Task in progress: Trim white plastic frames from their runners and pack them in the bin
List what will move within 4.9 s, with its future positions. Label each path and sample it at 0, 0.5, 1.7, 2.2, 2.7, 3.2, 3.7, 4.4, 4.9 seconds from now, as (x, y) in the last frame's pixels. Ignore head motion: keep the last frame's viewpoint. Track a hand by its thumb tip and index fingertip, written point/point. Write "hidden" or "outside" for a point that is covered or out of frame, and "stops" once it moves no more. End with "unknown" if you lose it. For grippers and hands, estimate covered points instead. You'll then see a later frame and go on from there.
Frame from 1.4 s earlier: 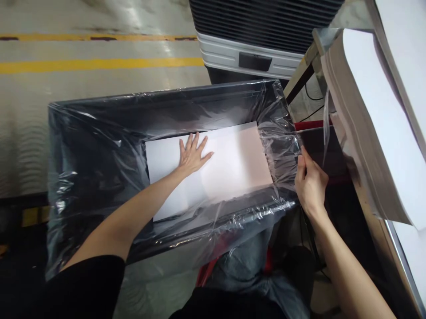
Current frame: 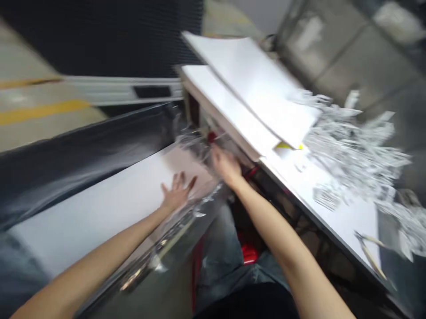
stack of white plastic frames: (326, 197) (326, 197) (221, 179) (158, 202) (150, 202) (149, 189) stops

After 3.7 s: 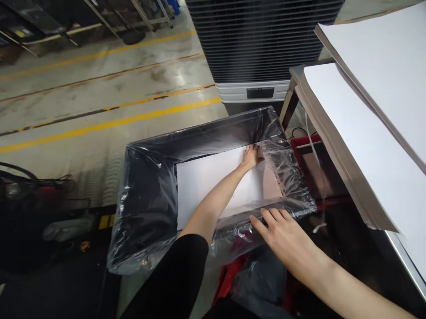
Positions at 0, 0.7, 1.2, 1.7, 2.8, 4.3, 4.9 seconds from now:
left hand: (263, 158)/(260, 149) (274, 195)/(275, 183) (269, 196)/(271, 188) (269, 191)/(271, 181) (256, 188)/(254, 179) (250, 173)/(246, 166) (267, 167)/(262, 163)
right hand: (274, 232)/(251, 215) (264, 234)/(248, 217) (264, 234)/(248, 218) (263, 233)/(249, 217) (266, 233)/(249, 216) stops

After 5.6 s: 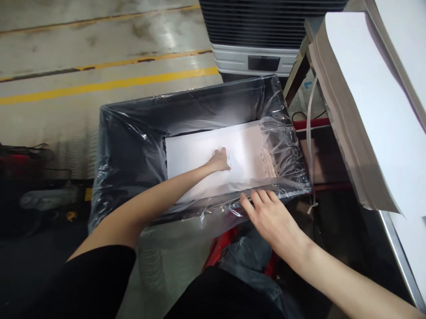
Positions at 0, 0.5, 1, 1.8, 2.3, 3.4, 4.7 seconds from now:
left hand: (233, 166)/(229, 152) (246, 139)/(239, 133) (253, 136)/(249, 128) (262, 134)/(257, 130) (245, 148)/(241, 143) (249, 136)/(244, 126) (256, 129)/(251, 125)

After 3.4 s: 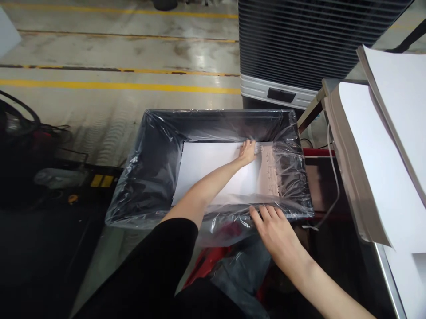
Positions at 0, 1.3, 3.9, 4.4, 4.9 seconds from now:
left hand: (258, 154)/(256, 145) (266, 149)/(261, 144) outside outside outside

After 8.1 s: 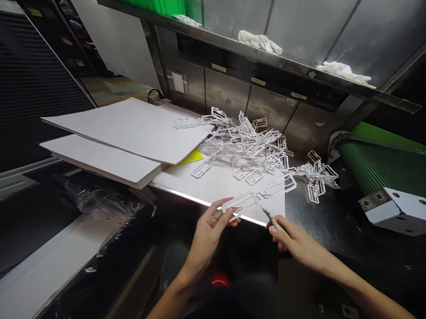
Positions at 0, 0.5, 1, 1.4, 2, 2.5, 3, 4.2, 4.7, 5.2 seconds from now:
cutting pliers with beige handles: (276, 226) (273, 229) (269, 230) (271, 232) (271, 217) (269, 211) (274, 210) (272, 225) (272, 230) (271, 211)
white plastic frame: (238, 204) (238, 209) (236, 216) (239, 218) (241, 206) (220, 196) stops
white plastic frame with runner: (282, 185) (270, 196) (275, 197) (281, 202) (275, 209) (265, 218) (256, 227) (239, 210) (240, 215) (248, 202)
left hand: (233, 209)/(231, 199) (224, 217)/(232, 214) (223, 222)/(232, 224) (224, 224)/(234, 225) (225, 211)/(235, 207) (217, 213)/(231, 207) (249, 233)/(254, 214) (235, 204)/(232, 229) (237, 208)/(231, 234) (243, 213)/(240, 197)
right hand: (268, 227)/(271, 236) (266, 229)/(268, 244) (263, 229)/(268, 244) (264, 232)/(269, 247) (270, 217)/(276, 233) (271, 219)/(269, 214) (268, 219)/(268, 213) (268, 222)/(265, 237) (267, 224)/(261, 237) (272, 211)/(270, 225)

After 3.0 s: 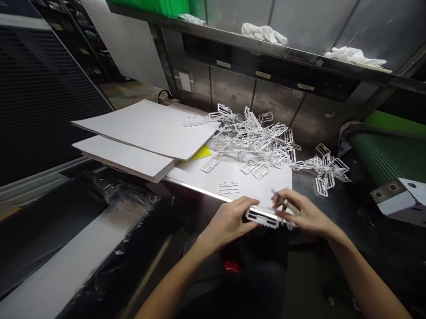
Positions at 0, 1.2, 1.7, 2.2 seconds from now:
cutting pliers with beige handles: (280, 200) (279, 215) (279, 219) (278, 202)
white plastic frame with runner: (263, 217) (247, 200) (248, 205) (255, 194)
left hand: (256, 222)/(261, 204) (243, 194)/(240, 218) (245, 197)/(240, 222) (250, 204)/(247, 188)
right hand: (275, 208)/(275, 203) (275, 211)/(272, 225) (274, 212)/(269, 225) (279, 201)/(277, 216)

